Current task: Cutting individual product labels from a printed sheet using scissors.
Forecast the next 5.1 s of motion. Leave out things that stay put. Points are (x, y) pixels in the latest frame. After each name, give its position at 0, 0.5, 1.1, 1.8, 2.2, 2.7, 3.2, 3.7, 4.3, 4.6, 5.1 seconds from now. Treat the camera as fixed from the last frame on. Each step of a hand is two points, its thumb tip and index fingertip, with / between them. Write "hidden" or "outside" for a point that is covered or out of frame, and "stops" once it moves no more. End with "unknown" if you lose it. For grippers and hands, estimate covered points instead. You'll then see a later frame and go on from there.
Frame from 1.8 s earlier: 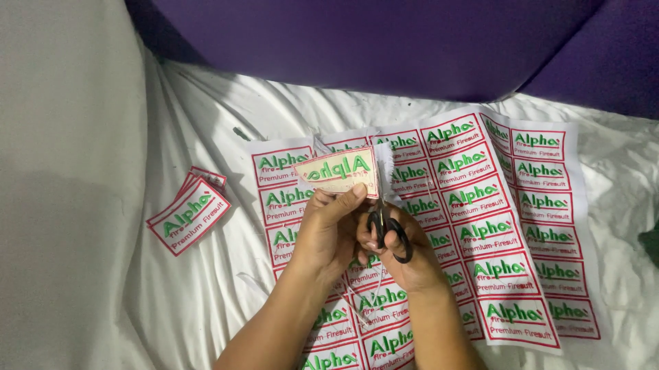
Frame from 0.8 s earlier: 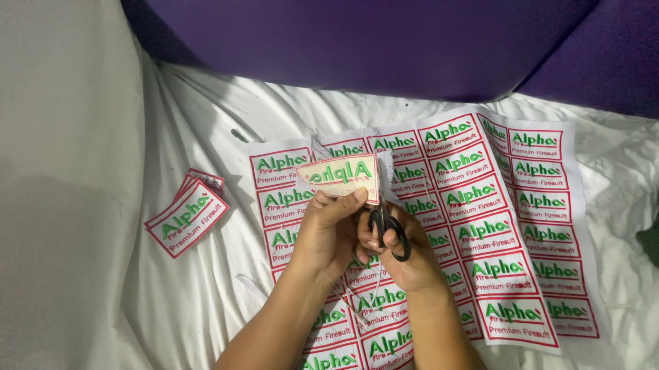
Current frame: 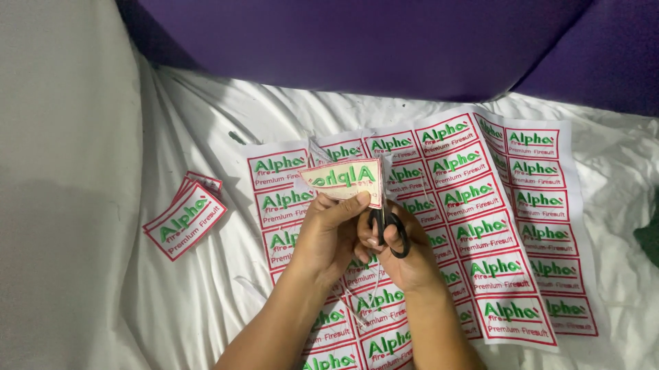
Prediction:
black-handled scissors: (384, 212) (387, 210) (395, 203) (436, 198) (425, 198) (365, 212) (351, 219) stops
red-bordered Alpha label: (344, 181) (348, 181) (344, 178) (379, 205) (373, 196) (302, 176) (299, 183) stops
left hand: (369, 195)/(365, 205) (370, 200)/(371, 200) (366, 193)/(366, 189) (386, 201)/(369, 171) (395, 205)/(390, 201) (341, 187)/(335, 184) (328, 193)/(323, 186) (329, 188)/(321, 184) (328, 188)/(323, 185) (327, 188)/(320, 184) (325, 189)/(315, 190)
right hand: (388, 225)/(374, 233) (393, 224)/(377, 232) (395, 220)/(385, 226) (402, 205)/(423, 196) (392, 204)/(413, 200) (357, 235)/(356, 233) (339, 248)/(344, 240) (338, 246)/(342, 241) (341, 244)/(351, 238) (337, 247)/(345, 241) (338, 246)/(351, 236)

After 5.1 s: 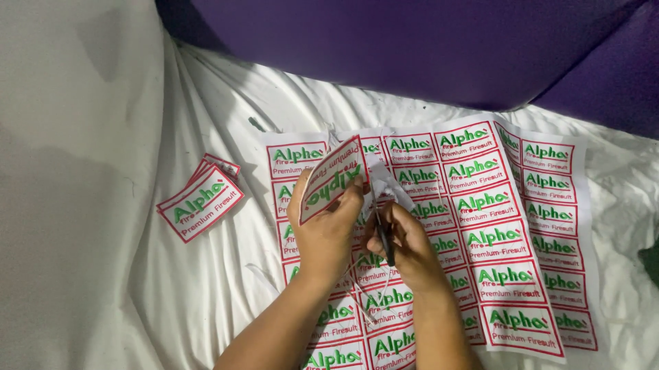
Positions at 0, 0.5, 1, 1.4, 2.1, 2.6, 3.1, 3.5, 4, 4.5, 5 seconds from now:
black-handled scissors: (379, 218) (380, 219) (391, 218) (394, 217) (392, 217) (390, 215) (388, 217) (387, 214) (379, 216) (388, 222) (386, 221)
red-bordered Alpha label: (334, 179) (332, 179) (339, 176) (347, 181) (344, 182) (345, 182) (347, 184) (345, 184) (333, 186) (342, 193) (344, 194)
left hand: (356, 184)/(346, 184) (357, 181)/(350, 183) (367, 198)/(359, 186) (375, 197)/(370, 184) (371, 201)/(371, 193) (371, 201)/(373, 195) (375, 195)/(376, 194) (373, 195)/(374, 196) (366, 179)/(367, 188) (382, 195)/(380, 211) (379, 196)/(375, 215)
right hand: (362, 242)/(374, 233) (366, 241)/(371, 233) (376, 240)/(378, 232) (381, 239)/(380, 231) (377, 240)/(379, 235) (369, 237)/(379, 229) (368, 241)/(379, 229) (364, 236)/(378, 231) (360, 238)/(373, 233) (372, 241)/(375, 231) (369, 241)/(377, 232)

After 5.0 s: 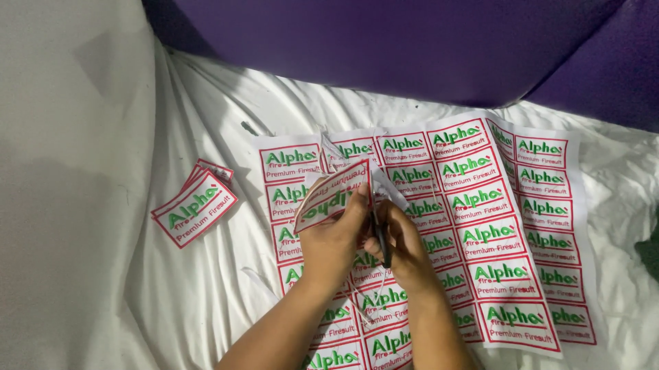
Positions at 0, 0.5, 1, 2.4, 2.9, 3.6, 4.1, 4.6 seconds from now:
black-handled scissors: (376, 220) (373, 219) (441, 207) (405, 210) (378, 217) stops
red-bordered Alpha label: (334, 195) (331, 195) (374, 225) (348, 171) (340, 169) stops
left hand: (368, 196)/(365, 214) (366, 195)/(364, 211) (390, 208)/(386, 192) (363, 185)/(350, 173) (359, 176)/(339, 169) (355, 177)/(334, 173) (357, 174)/(334, 170) (362, 178)/(341, 172)
right hand: (358, 241)/(367, 232) (350, 242)/(367, 237) (419, 219)/(416, 193) (401, 227)/(389, 226) (377, 240)/(369, 239) (372, 235)/(370, 239) (368, 234)/(370, 239) (370, 235)/(376, 241)

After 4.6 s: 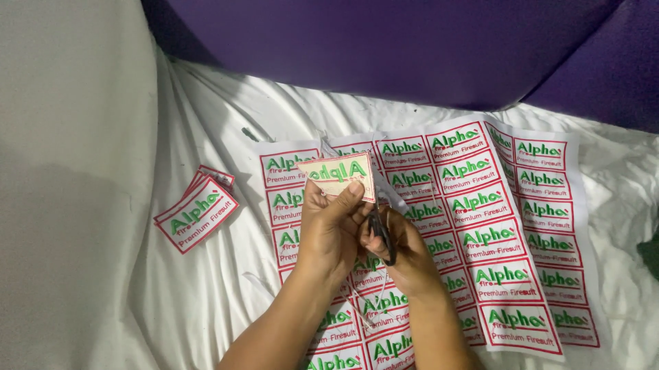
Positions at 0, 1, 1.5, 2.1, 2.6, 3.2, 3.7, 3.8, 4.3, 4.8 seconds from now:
black-handled scissors: (378, 216) (425, 201) (444, 207) (454, 205) (453, 205) (442, 202) (434, 197) (438, 203) (428, 210) (386, 224)
red-bordered Alpha label: (339, 176) (367, 208) (380, 220) (391, 192) (395, 209) (378, 191) (383, 219) (376, 219) (378, 216) (324, 173)
left hand: (360, 182)/(339, 177) (383, 208)/(361, 211) (400, 227)/(385, 226) (390, 201)/(389, 190) (388, 197)/(388, 194) (394, 198)/(375, 176) (395, 205)/(390, 197) (392, 210)/(385, 208) (404, 220)/(394, 204) (353, 187)/(332, 174)
right hand: (369, 238)/(375, 244) (414, 208)/(409, 215) (414, 213)/(435, 204) (424, 205)/(438, 207) (418, 206)/(437, 204) (408, 202)/(431, 206) (406, 212)/(428, 214) (411, 210)/(425, 209) (393, 221)/(412, 214) (383, 240)/(374, 239)

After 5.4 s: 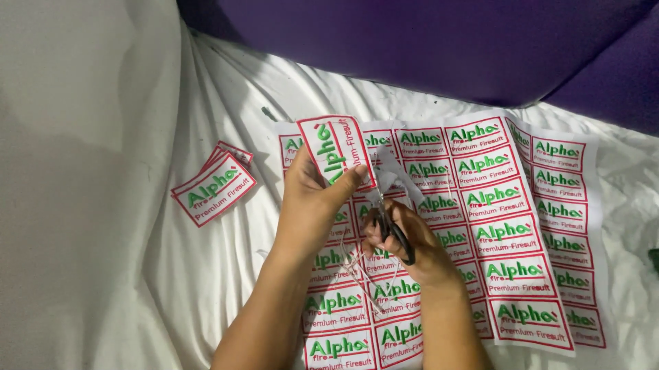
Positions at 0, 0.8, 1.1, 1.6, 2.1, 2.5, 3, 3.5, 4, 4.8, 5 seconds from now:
left hand: (371, 168)/(352, 145) (366, 168)/(350, 144) (362, 167)/(347, 144) (359, 166)/(345, 143) (357, 164)/(343, 141) (360, 169)/(346, 144) (361, 168)/(346, 144) (365, 171)/(349, 148) (355, 163)/(344, 148) stops
right hand: (382, 241)/(373, 234) (379, 238)/(377, 237) (377, 237)/(376, 238) (373, 236)/(374, 238) (373, 238)/(374, 239) (375, 238)/(376, 238) (374, 237)/(377, 240) (377, 235)/(377, 238) (370, 238)/(373, 241) stops

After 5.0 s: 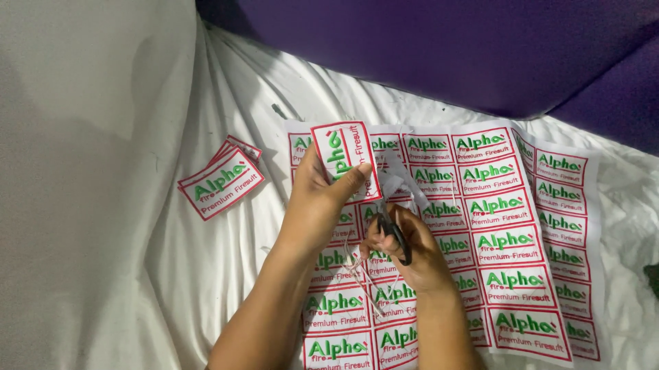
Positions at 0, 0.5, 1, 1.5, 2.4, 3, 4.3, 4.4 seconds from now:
red-bordered Alpha label: (346, 161) (345, 161) (350, 164) (352, 165) (361, 170) (356, 167) stops
left hand: (367, 166)/(356, 148) (367, 165)/(355, 148) (374, 168)/(362, 151) (375, 171)/(363, 151) (386, 178)/(373, 154) (381, 173)/(365, 152) stops

